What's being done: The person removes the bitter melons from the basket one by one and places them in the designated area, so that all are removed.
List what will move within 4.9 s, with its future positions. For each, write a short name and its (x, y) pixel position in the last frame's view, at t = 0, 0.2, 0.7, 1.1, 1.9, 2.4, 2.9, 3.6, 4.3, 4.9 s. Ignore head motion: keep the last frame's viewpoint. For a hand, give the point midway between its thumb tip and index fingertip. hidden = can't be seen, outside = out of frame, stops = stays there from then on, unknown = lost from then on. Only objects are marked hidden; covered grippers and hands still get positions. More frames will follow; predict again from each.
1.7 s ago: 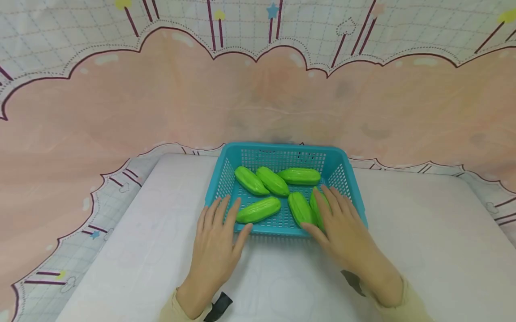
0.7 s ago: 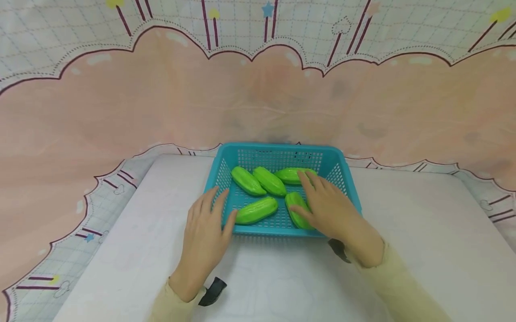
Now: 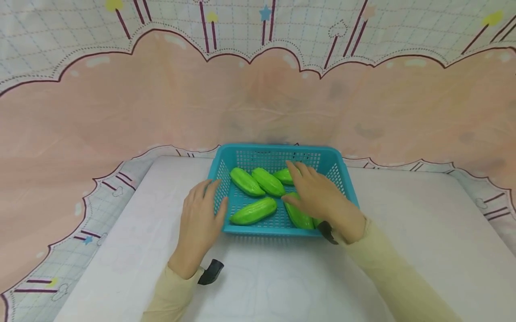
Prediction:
left hand: (218, 190) (215, 187) (211, 183) (209, 183) stops
right hand: (279, 179) (277, 178) (275, 174) (270, 171) (263, 175) (259, 176) (257, 177) (258, 176) stops

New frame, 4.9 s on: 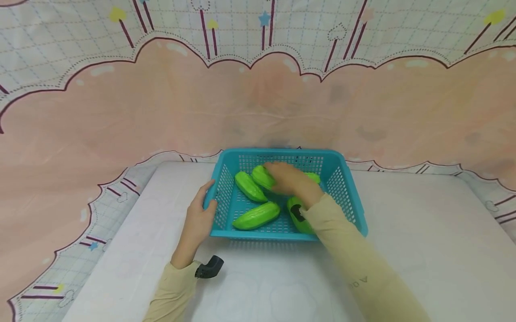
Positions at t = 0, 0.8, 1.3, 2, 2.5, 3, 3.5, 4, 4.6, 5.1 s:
green bitter melon: (268, 180) (276, 178) (283, 176) (297, 174) (305, 175) (316, 171) (328, 171) (337, 173) (345, 174) (352, 174)
right hand: (262, 176) (271, 176) (279, 174) (295, 173) (303, 173) (313, 171) (324, 172) (333, 173) (340, 172) (346, 172)

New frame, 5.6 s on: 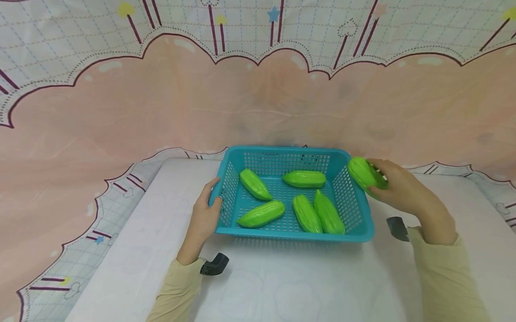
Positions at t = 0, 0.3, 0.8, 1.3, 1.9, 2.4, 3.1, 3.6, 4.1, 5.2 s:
green bitter melon: (367, 176) (370, 179) (376, 183) (378, 189) (378, 196) stops
right hand: (360, 175) (363, 176) (370, 178) (372, 184) (373, 190) (373, 192) (371, 190) (369, 186) (365, 182) (349, 172)

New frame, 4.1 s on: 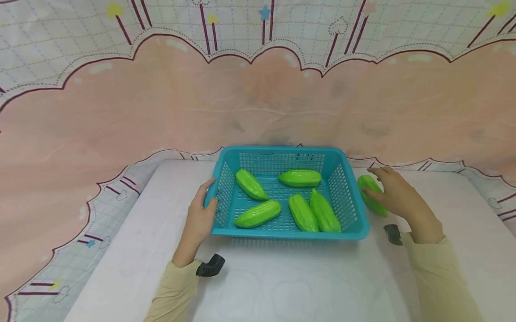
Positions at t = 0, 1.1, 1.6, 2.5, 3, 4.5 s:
right hand: (360, 180) (344, 169) (338, 167) (322, 169) (315, 171) (301, 173)

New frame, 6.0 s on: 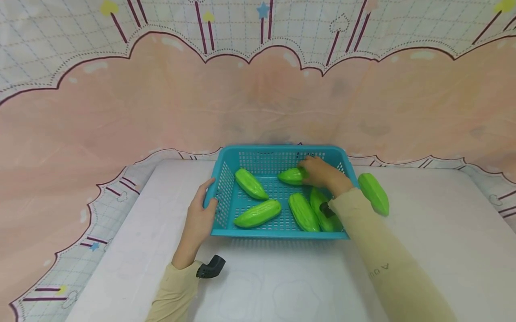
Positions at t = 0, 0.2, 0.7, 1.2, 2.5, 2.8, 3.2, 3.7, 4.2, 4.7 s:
green bitter melon: (299, 176) (299, 176) (299, 176) (300, 175) (306, 172) (310, 173) (314, 172) (321, 173) (331, 173) (341, 172)
right hand: (294, 174) (294, 173) (293, 174) (295, 173) (306, 172) (309, 172) (314, 173) (322, 174) (331, 174) (341, 172)

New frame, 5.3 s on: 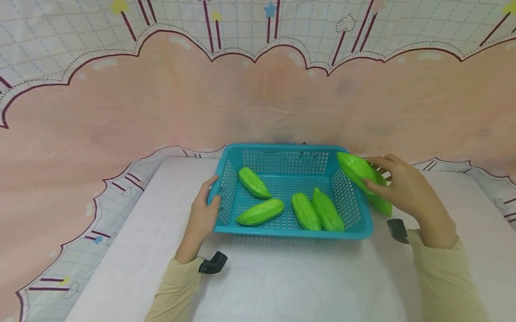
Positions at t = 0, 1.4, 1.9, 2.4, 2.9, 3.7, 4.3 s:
green bitter melon: (360, 173) (387, 181) (395, 185) (400, 190) (401, 196) stops
right hand: (360, 172) (385, 182) (394, 186) (400, 190) (400, 195) (396, 194) (392, 189)

